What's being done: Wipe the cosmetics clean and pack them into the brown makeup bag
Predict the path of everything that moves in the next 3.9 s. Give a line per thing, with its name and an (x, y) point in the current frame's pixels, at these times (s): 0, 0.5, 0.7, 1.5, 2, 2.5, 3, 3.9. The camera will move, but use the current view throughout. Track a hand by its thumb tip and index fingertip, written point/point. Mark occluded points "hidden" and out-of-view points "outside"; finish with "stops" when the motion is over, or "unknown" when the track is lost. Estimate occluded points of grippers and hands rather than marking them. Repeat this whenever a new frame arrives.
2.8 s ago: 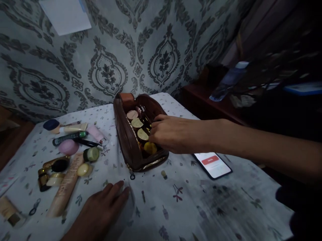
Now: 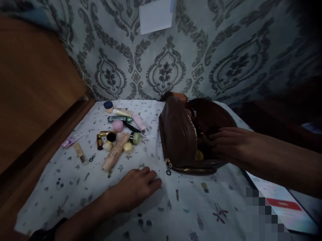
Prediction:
small dark and gold cosmetic bottle: (100, 142) (100, 142) (100, 142) (90, 144) (120, 179) (122, 180) (126, 164) (132, 160)
left hand: (151, 187)/(158, 184) (136, 180)/(142, 177) (137, 178)/(143, 174) (135, 182)/(138, 181) (114, 166)/(120, 162) (116, 163)/(123, 165) (118, 162)/(126, 158) (123, 166)/(127, 162)

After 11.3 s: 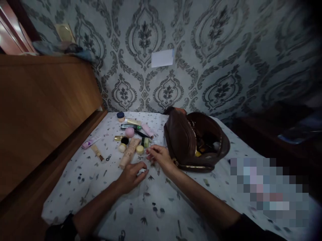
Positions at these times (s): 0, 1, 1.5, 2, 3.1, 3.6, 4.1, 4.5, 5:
cream jar with navy lid: (121, 116) (121, 116) hidden hidden (142, 167) (138, 166) (136, 167) (141, 166) (143, 164)
left hand: (147, 171)/(146, 173) (126, 121)/(125, 121) (126, 110)/(121, 110) (126, 115)/(122, 113) (149, 172)/(150, 158) (151, 164)/(153, 157) unknown
right hand: (147, 149)/(147, 153) (144, 151)/(143, 153) (145, 150)/(144, 154) (145, 150)/(144, 154) (143, 175)/(146, 166) (141, 178)/(145, 163) (144, 179)/(148, 167) (147, 177)/(147, 163) (148, 176)/(148, 155)

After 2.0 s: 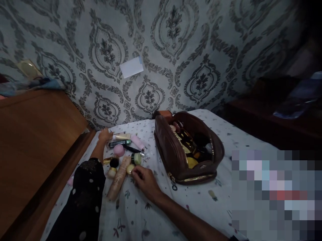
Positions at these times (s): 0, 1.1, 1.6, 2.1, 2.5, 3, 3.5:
left hand: (112, 132)/(108, 131) (141, 202)/(140, 183) (142, 190)/(145, 179) unknown
right hand: (132, 172)/(133, 178) (135, 208)/(136, 194) (135, 210)/(137, 189) (137, 213)/(139, 194) (140, 208)/(138, 189) (141, 208)/(137, 178) (137, 204)/(139, 181)

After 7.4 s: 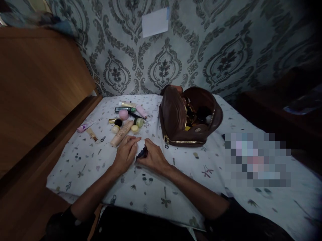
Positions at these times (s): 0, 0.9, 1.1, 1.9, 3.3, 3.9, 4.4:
cream jar with navy lid: (142, 153) (138, 145) (139, 146) (134, 153) (145, 144) (142, 141) (169, 115)
white wiping cloth: (138, 148) (131, 144) (131, 144) (126, 145) (140, 141) (129, 143) (135, 151)
left hand: (136, 143)/(142, 138) (139, 149)/(138, 137) (136, 144)/(137, 137) (125, 134)/(133, 139) (140, 155)/(147, 152) (131, 143)/(130, 141) (136, 144)/(132, 141)
right hand: (138, 156)/(139, 149) (141, 144)/(138, 137) (139, 146)/(138, 138) (135, 149)/(136, 147) (146, 134)/(144, 140) (146, 138)/(143, 136) (165, 126)/(171, 104)

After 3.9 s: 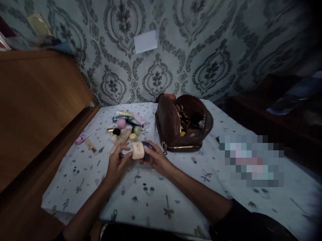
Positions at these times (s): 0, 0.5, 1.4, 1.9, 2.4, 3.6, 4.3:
cream jar with navy lid: (140, 150) (163, 124) (171, 100) (173, 99) (174, 99) hidden hidden
white wiping cloth: (127, 152) (134, 160) (134, 160) (135, 160) (136, 160) (121, 156) (117, 154)
round pink jar: (121, 124) (121, 124) (121, 124) (121, 124) (121, 124) hidden (135, 138)
left hand: (130, 152)/(128, 151) (134, 153)/(131, 150) (134, 152)/(130, 149) (135, 150)/(131, 152) (135, 151)/(132, 154) (122, 151)/(121, 154) (119, 151)/(118, 152)
right hand: (144, 147)/(141, 144) (160, 134)/(164, 114) (173, 105)/(172, 101) (169, 105)/(170, 101) (172, 92)/(171, 94) unknown

